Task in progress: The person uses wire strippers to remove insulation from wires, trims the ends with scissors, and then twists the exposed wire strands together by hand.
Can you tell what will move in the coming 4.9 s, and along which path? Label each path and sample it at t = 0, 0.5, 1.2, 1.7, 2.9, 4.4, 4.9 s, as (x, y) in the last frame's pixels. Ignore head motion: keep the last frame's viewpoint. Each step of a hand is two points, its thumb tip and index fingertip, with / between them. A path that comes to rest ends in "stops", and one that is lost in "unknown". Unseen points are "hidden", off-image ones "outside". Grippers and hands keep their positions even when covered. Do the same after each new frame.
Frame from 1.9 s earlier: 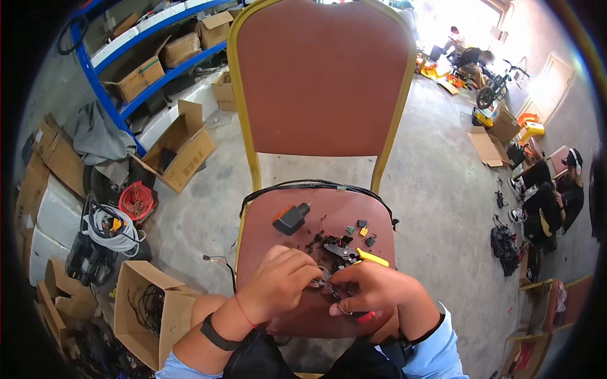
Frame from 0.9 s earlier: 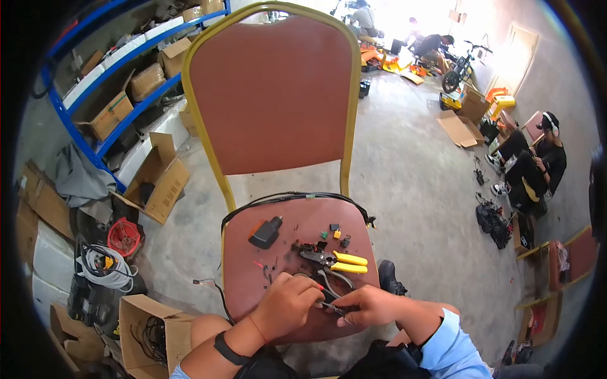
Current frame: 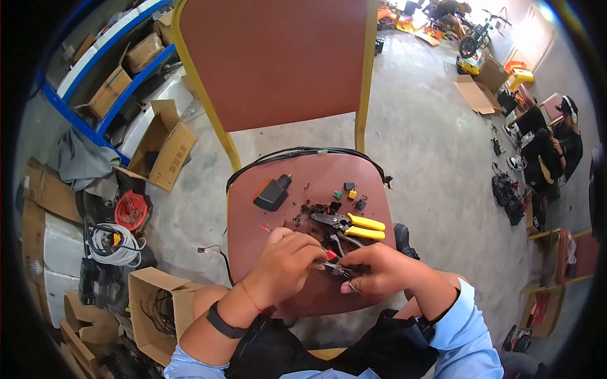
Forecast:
small metal scissors: (339, 270) (333, 268) (326, 268) (324, 270) (323, 268) (335, 276) (333, 277)
short thin wire piece: (318, 262) (311, 258) (302, 257) hidden (300, 264) (313, 270) (313, 269)
left hand: (315, 264)/(323, 259) (307, 258)/(317, 255) (303, 258)/(308, 254) (301, 261)/(312, 258) (301, 264)/(307, 259) (318, 271)/(321, 266) (319, 271)/(322, 266)
right hand: (342, 291)/(341, 271) (332, 286)/(334, 274) (324, 285)/(327, 275) (318, 286)/(327, 278) (326, 290)/(332, 278) (339, 295)/(344, 285) (335, 292)/(330, 284)

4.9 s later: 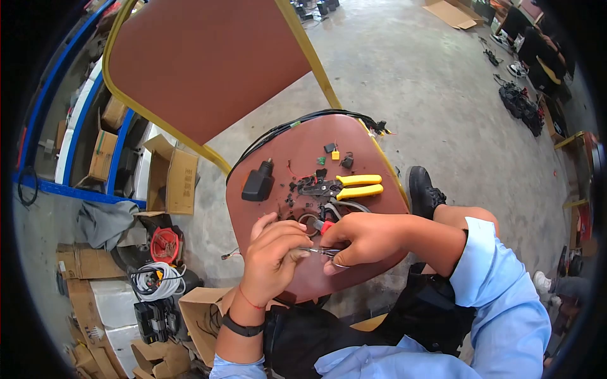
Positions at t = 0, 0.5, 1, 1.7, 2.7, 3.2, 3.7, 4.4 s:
small metal scissors: (327, 251) (322, 248) (322, 246) (320, 247) (316, 244) (310, 240) (314, 241) (315, 241)
short thin wire piece: (301, 249) (295, 246) (294, 245) (296, 244) (296, 242) (290, 239) (294, 240) (296, 239)
left hand: (308, 249)/(308, 244) (304, 247)/(303, 241) (306, 247)/(302, 241) (304, 247)/(302, 240) (297, 243)/(299, 238) (290, 238)/(291, 234) (292, 241)/(294, 236) (296, 241)/(294, 232)
right hand: (330, 267)/(329, 259) (331, 266)/(328, 257) (329, 265)/(328, 256) (327, 265)/(326, 256) (319, 265)/(328, 255) (317, 255)/(319, 243) (318, 257)/(324, 246) (327, 255)/(318, 241)

